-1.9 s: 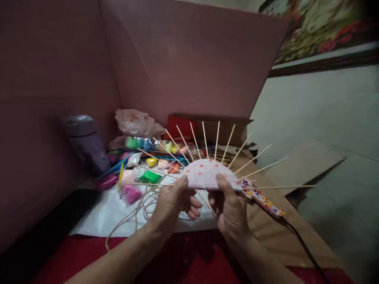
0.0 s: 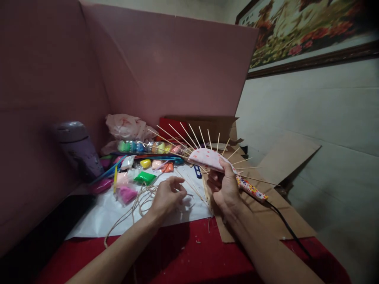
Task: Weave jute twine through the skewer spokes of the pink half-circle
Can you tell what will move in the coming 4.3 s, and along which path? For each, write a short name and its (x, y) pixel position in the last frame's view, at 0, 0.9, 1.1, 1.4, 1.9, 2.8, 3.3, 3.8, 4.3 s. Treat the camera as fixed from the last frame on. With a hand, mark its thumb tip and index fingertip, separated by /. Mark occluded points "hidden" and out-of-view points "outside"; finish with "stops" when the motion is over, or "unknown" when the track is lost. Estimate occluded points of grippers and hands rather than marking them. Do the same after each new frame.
pink dotted half-circle with skewer spokes: (210, 160) (233, 136) (232, 130) (212, 140) (192, 162) (195, 161) stops
left hand: (191, 192)/(186, 183) (188, 190)/(185, 200) (187, 189)/(185, 198) (185, 184)/(185, 186) (164, 161)/(179, 170) (173, 167)/(180, 179) (179, 177)/(175, 160) (175, 176)/(177, 162) (175, 176)/(179, 161)
right hand: (222, 158)/(219, 166) (247, 136)/(236, 144) (246, 131)/(236, 137) (223, 141)/(217, 145) (202, 163)/(200, 164) (203, 161)/(202, 166) (200, 165)/(200, 172) (200, 165)/(201, 174) (202, 164)/(202, 170)

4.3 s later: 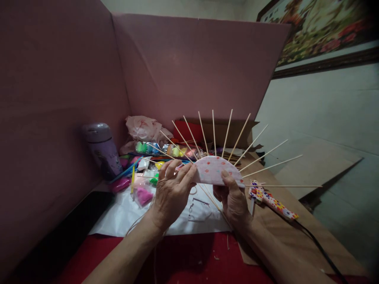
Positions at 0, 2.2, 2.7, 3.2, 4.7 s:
pink dotted half-circle with skewer spokes: (216, 171) (186, 170) (185, 176) (186, 171) (206, 174)
left hand: (194, 182)/(199, 167) (194, 173)/(192, 171) (187, 176)/(184, 170) (189, 176)/(188, 171) (195, 178)/(198, 192)
right hand: (223, 172)/(223, 178) (206, 189)/(201, 182) (205, 181)/(187, 166) (200, 187)/(187, 175) (219, 171)/(210, 171)

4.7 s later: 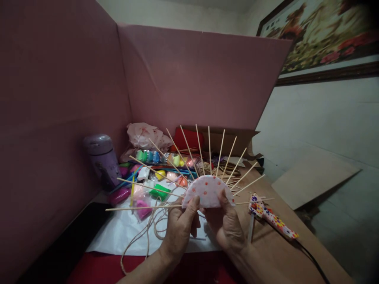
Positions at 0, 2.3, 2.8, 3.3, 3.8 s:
pink dotted half-circle with skewer spokes: (208, 192) (210, 203) (204, 201) (201, 200) (206, 200)
left hand: (197, 197)/(199, 211) (197, 211)/(199, 227) (203, 208)/(202, 211) (203, 207)/(207, 197) (204, 210)/(208, 197)
right hand: (221, 189)/(212, 187) (228, 206)/(204, 206) (207, 205)/(201, 216) (230, 204)/(215, 186) (235, 208)/(220, 198)

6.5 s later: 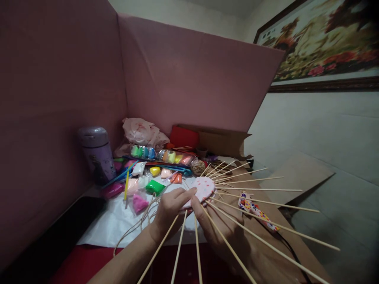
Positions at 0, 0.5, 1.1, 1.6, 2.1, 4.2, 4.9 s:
pink dotted half-circle with skewer spokes: (194, 192) (193, 180) (196, 180) (195, 188) (188, 177) (193, 197) (198, 194)
left hand: (195, 206)/(198, 190) (186, 185)/(189, 192) (187, 185)/(190, 189) (183, 191)/(188, 183) (174, 179)/(175, 173) (184, 201)/(189, 202) (186, 199)/(188, 193)
right hand: (199, 210)/(191, 196) (222, 198)/(223, 203) (226, 190)/(224, 175) (225, 191)/(219, 195) (231, 202)/(227, 194) (231, 205)/(215, 195) (217, 209)/(206, 194)

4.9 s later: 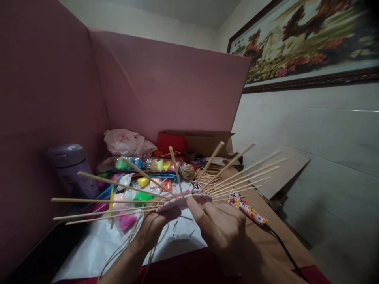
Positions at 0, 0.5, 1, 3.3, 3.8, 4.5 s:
pink dotted half-circle with skewer spokes: (184, 202) (167, 182) (183, 194) (179, 199) (176, 199) (173, 189)
left hand: (174, 209)/(175, 201) (161, 189)/(161, 180) unknown
right hand: (201, 215)/(189, 201) (190, 220)/(186, 218) (188, 199)/(179, 193) (198, 204)/(183, 193) (199, 202)/(180, 194) (187, 196)/(181, 188)

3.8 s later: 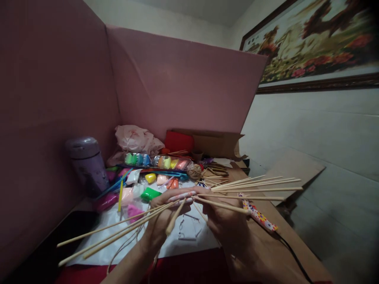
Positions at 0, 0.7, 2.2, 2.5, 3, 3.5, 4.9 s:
pink dotted half-circle with skewer spokes: (185, 197) (183, 187) (216, 160) (211, 152) (213, 147) (216, 144) (296, 111)
left hand: (190, 202)/(192, 191) (184, 194)/(182, 184) (210, 157)/(212, 164) (206, 154)/(205, 156) (200, 150)/(195, 152) (208, 154)/(204, 150) (208, 153)/(203, 150)
right hand: (209, 203)/(190, 193) (198, 195)/(192, 187) (225, 160)/(224, 171) (219, 153)/(220, 161) (222, 148)/(226, 162) (224, 146)/(224, 163) (259, 133)/(260, 134)

